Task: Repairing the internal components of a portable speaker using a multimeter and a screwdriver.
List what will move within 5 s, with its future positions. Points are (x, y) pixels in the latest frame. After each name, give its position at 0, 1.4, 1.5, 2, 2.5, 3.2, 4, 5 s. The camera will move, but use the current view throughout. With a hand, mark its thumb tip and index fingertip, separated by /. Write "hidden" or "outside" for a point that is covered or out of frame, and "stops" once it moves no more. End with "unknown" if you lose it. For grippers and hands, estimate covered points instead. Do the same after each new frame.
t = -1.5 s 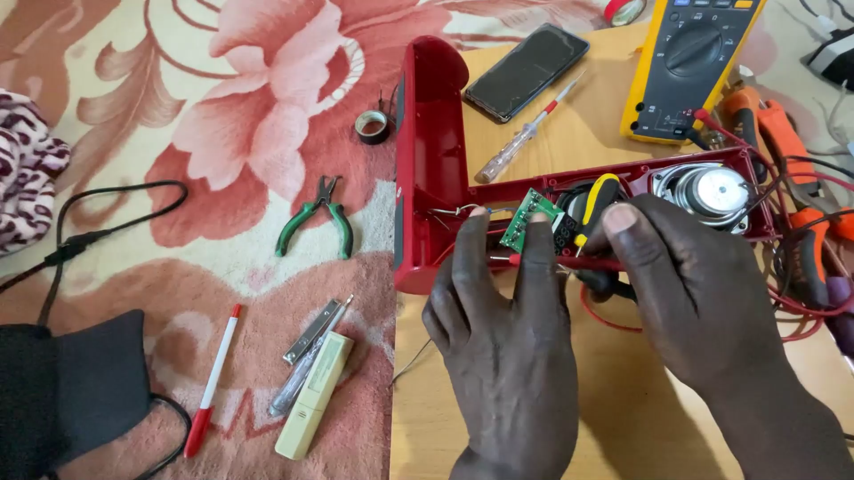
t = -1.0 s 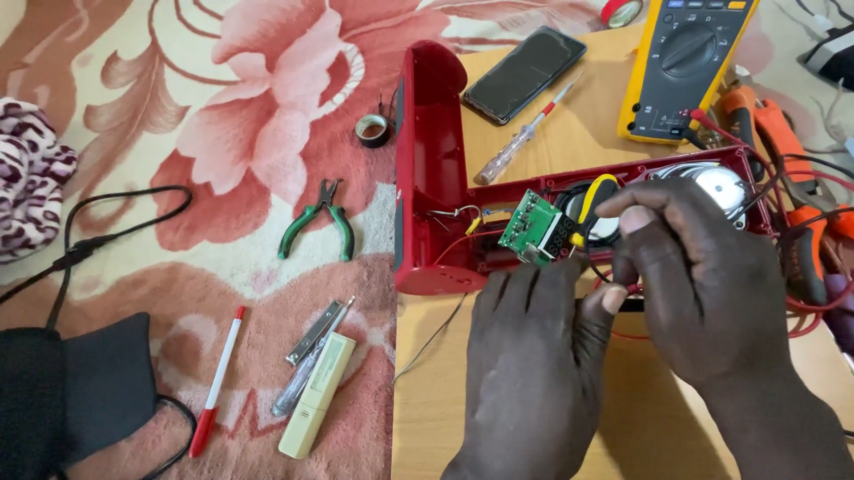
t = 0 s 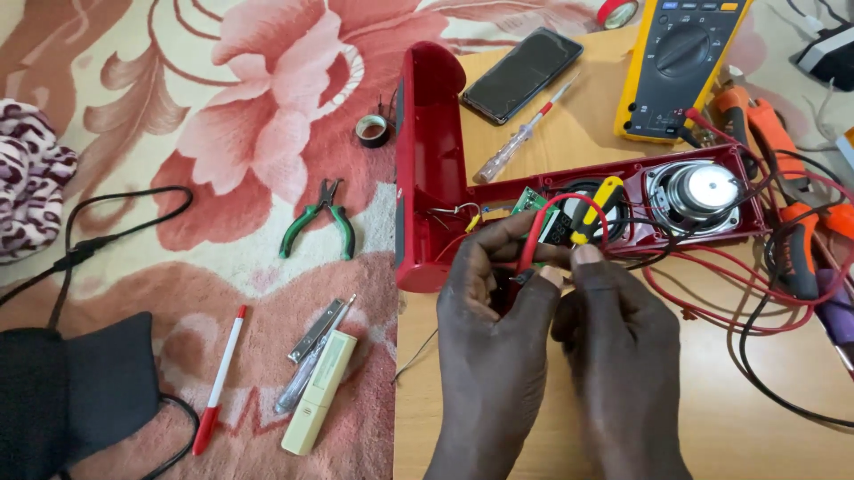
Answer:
red multimeter probe: (527, 256) (540, 327) (506, 289) (484, 289) (492, 283) (518, 277) (455, 295) (463, 268)
black multimeter probe: (558, 277) (587, 225) (614, 221) (625, 203) (615, 194) (606, 202) (484, 221) (487, 206)
left hand: (555, 267)/(539, 219) (561, 334)/(544, 305) (504, 325)/(513, 266) (508, 256)/(507, 237) (511, 264)/(487, 224) (544, 253)/(542, 212) (443, 261)/(451, 209) (443, 226)/(441, 195)
right hand: (587, 250)/(535, 258) (593, 223)/(573, 221) (612, 214)/(617, 214) (606, 189)/(581, 192) (622, 182)/(584, 213) (577, 207)/(537, 220) (749, 162)/(709, 180) (740, 194)/(686, 297)

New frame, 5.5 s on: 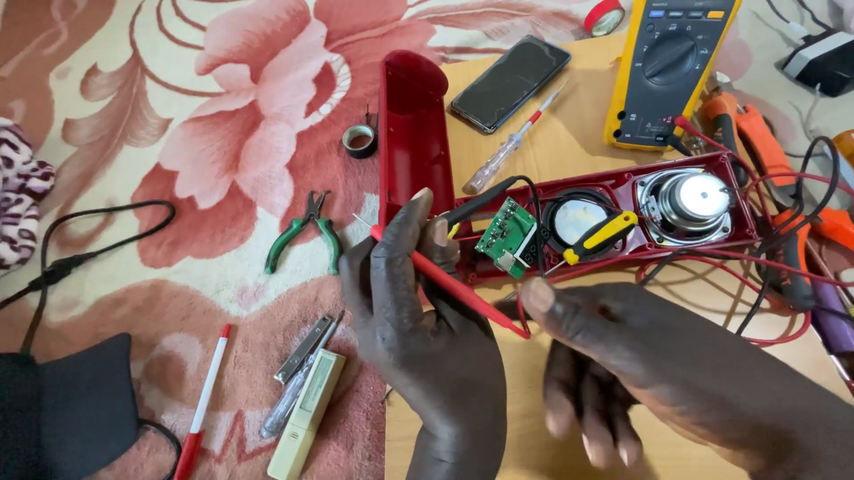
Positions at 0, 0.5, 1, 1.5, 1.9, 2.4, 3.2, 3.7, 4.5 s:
red multimeter probe: (443, 279) (514, 236) (671, 154) (709, 147) (751, 162) (671, 166) (552, 212) (594, 195) (591, 194)
black multimeter probe: (464, 212) (496, 216) (529, 215) (558, 237) (519, 269) (486, 300) (487, 295) (489, 291) (491, 284)
small green circuit board: (507, 235) (507, 235) (507, 235) (507, 235) (507, 235) (507, 235) (489, 224) (510, 220) (520, 217)
left hand: (426, 232)/(419, 198) (456, 239)/(380, 190) (479, 216)/(498, 196) (534, 250)/(528, 242) (518, 253)/(490, 271) (493, 276)/(457, 229) (498, 270)/(494, 264) (500, 267)/(480, 254) (502, 262)/(490, 242)
right hand: (520, 275)/(552, 425) (552, 253)/(519, 228) (698, 152)/(668, 133) (777, 135)/(721, 127) (826, 158)/(769, 155) (653, 161)/(663, 158) (523, 219)/(528, 206) (572, 196)/(575, 191) (566, 198)/(547, 195)

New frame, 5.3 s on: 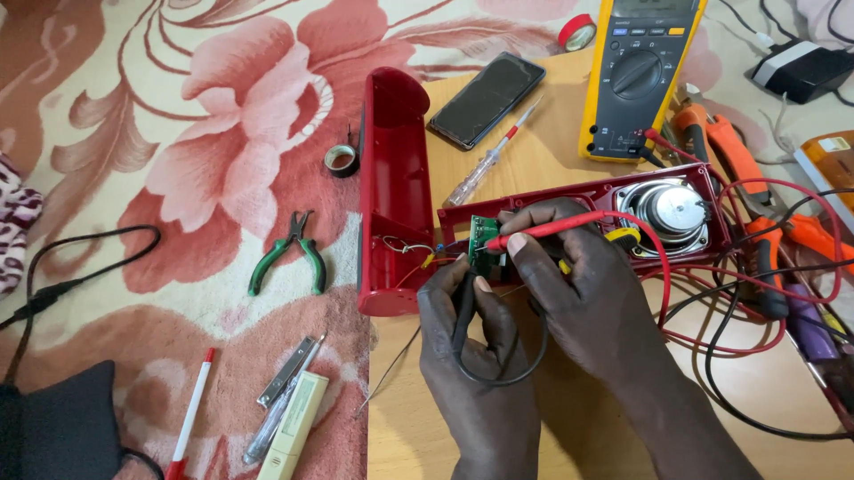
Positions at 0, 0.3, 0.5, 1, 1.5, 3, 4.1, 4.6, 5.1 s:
right hand: (519, 238)/(505, 235) (515, 241)/(505, 236) (515, 243)/(504, 238) (507, 252)/(500, 243) (503, 246)/(501, 235) (507, 247)/(507, 235) (513, 241)/(507, 234) stops

